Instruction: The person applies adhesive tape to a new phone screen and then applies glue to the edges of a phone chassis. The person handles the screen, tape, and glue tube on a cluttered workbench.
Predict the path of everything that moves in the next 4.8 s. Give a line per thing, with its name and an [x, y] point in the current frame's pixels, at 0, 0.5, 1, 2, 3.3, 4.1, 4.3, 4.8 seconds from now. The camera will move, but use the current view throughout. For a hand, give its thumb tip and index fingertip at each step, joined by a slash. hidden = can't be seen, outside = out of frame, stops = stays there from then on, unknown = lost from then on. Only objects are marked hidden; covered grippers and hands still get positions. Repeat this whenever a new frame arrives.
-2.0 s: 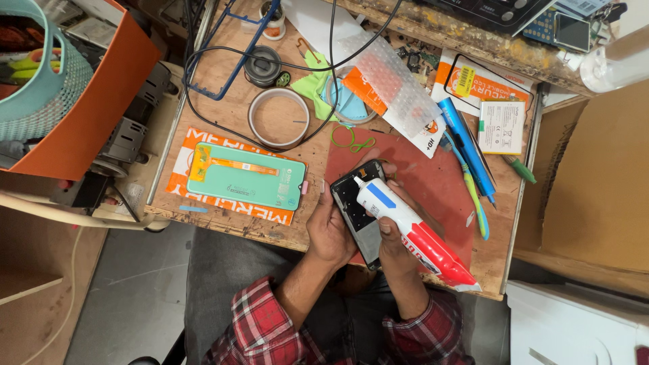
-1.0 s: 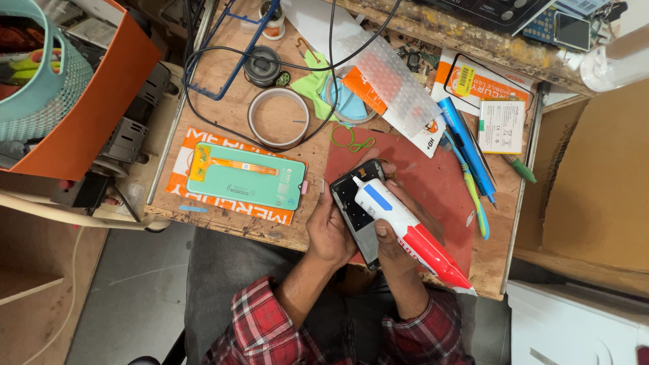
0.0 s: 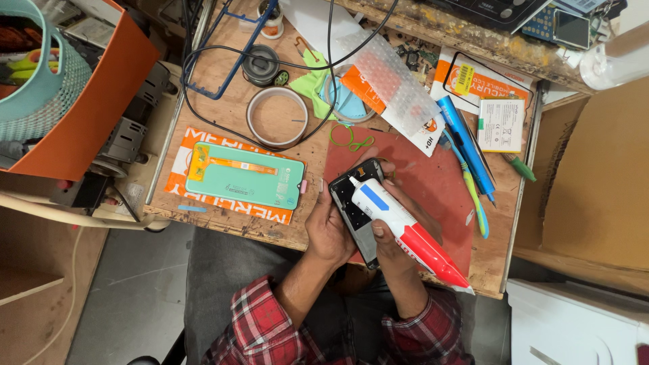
black and gray phone chassis: [365, 217] [362, 219] [360, 219] [357, 222] [372, 194] [374, 196] [363, 230] [364, 228]
red and white glue tube: [408, 232] [403, 235] [402, 236] [398, 238] [390, 242] [392, 242] [398, 235] [404, 226]
right hand: [372, 220]/[391, 185] [369, 222]/[386, 185] [366, 228]/[384, 187] [363, 233]/[380, 187] [356, 239]/[372, 192] [357, 244]/[370, 197] [363, 233]/[369, 194] [366, 222]/[367, 195]

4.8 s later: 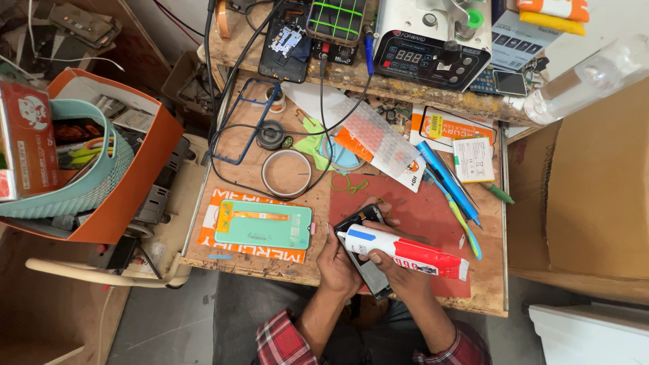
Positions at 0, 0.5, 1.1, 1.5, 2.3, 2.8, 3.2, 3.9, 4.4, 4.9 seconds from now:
black and gray phone chassis: [367, 257] [368, 258] [369, 259] [369, 259] [370, 260] [370, 262] [372, 252] [369, 238] [370, 241] [370, 244]
red and white glue tube: [403, 251] [412, 253] [407, 254] [407, 254] [408, 256] [409, 258] [410, 260] [411, 266] [413, 269] [415, 272]
right hand: [369, 251]/[367, 228] [378, 250]/[376, 224] [376, 252]/[373, 227] [377, 251]/[373, 230] [377, 252]/[373, 236] [378, 255]/[373, 235] [381, 257]/[375, 241] [382, 263]/[377, 242] [384, 267]/[379, 248] [385, 269]/[381, 249]

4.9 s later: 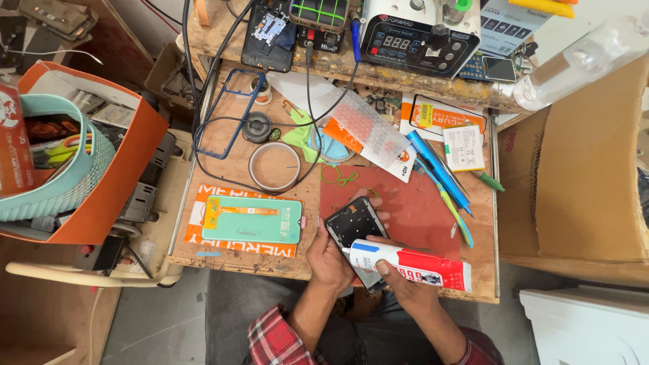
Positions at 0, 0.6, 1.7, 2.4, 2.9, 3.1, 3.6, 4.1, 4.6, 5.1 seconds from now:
red and white glue tube: [407, 264] [408, 270] [412, 278] [416, 284] [417, 288] [419, 290] [420, 294] [423, 297] [425, 299] [428, 305]
right hand: [377, 262]/[372, 242] [381, 267]/[374, 251] [384, 276]/[379, 259] [387, 281]/[380, 264] [389, 287]/[383, 269] [390, 289]/[384, 272] [393, 293]/[385, 277] [396, 295]/[388, 280] [398, 299]/[393, 283] [401, 304]/[396, 289]

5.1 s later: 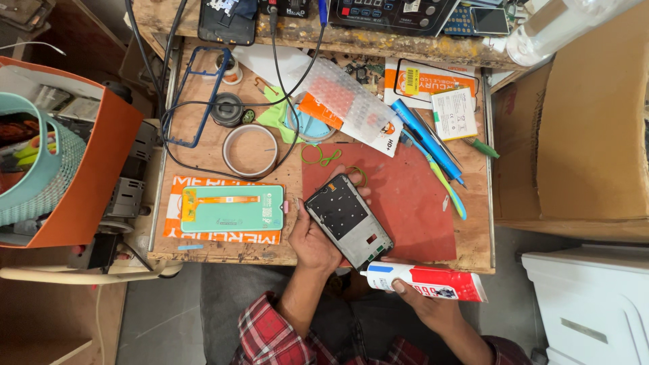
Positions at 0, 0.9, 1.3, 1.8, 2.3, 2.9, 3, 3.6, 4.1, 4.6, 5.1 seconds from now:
black and gray phone chassis: [350, 222] [349, 223] [349, 221] [350, 222] [350, 223] [390, 326] [396, 339] [387, 247] [374, 189] [367, 200] [366, 202]
red and white glue tube: [422, 281] [425, 284] [426, 283] [431, 282] [434, 282] [507, 272] [505, 281] [517, 232] [492, 194] [446, 211] [416, 203]
left hand: [296, 198]/[341, 168] [295, 197]/[341, 168] [297, 196]/[341, 168] [298, 196]/[342, 169] [298, 199]/[342, 168] [369, 260]/[412, 279] [380, 283]/[427, 306] [376, 206]/[404, 244] [352, 188]/[338, 152] [359, 189]/[353, 162] [364, 197]/[360, 167]
right hand: [395, 282]/[390, 266] [399, 285]/[395, 267] [398, 284]/[394, 266] [403, 283]/[399, 265] [407, 282]/[401, 265] [534, 281]/[476, 265] [530, 287]/[474, 268] [549, 241]/[486, 230] [516, 189]/[467, 185] [425, 208]/[411, 176] [386, 195]/[393, 170]

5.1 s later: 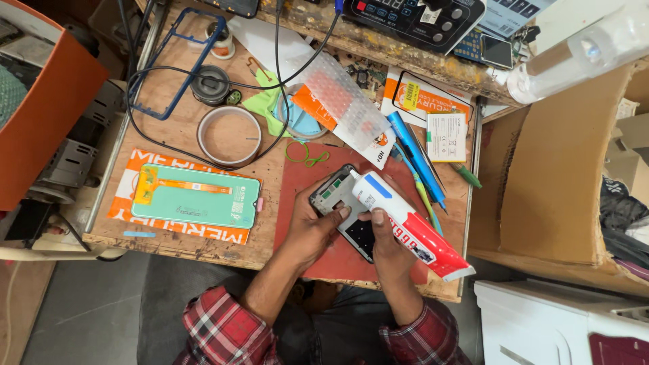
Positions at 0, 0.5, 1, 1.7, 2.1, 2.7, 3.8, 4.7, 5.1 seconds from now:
red and white glue tube: [406, 223] [401, 222] [399, 221] [399, 223] [399, 224] [397, 224] [393, 228] [390, 231] [388, 232]
left hand: [351, 208]/[352, 174] [352, 209]/[352, 182] [348, 214]/[352, 179] [296, 182]/[344, 174] stops
right hand: [376, 209]/[386, 183] [369, 208]/[381, 181] [367, 207]/[379, 182] [366, 208]/[375, 183] [366, 210]/[374, 185] [363, 211]/[372, 186] [357, 214]/[369, 188] [352, 218]/[365, 188] [350, 219]/[361, 191]

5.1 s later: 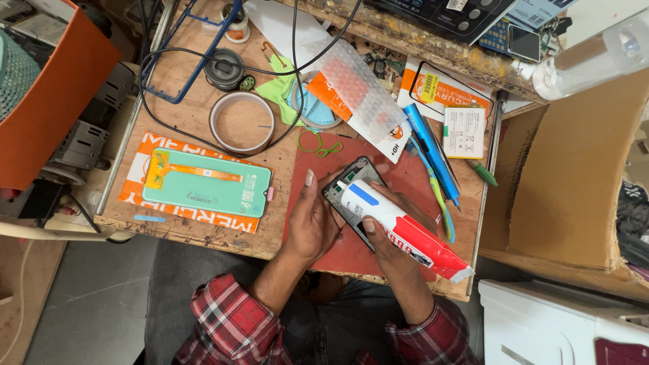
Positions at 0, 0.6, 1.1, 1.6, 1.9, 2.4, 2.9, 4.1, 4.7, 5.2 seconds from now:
black and gray phone chassis: [355, 215] [362, 204] [363, 205] [365, 187] stops
right hand: [362, 213]/[374, 184] [359, 218]/[372, 185] [356, 219]/[370, 186] [353, 222]/[366, 188] [351, 225]/[366, 189] [350, 226]/[363, 191] [349, 227]/[362, 193] [355, 229]/[365, 193] stops

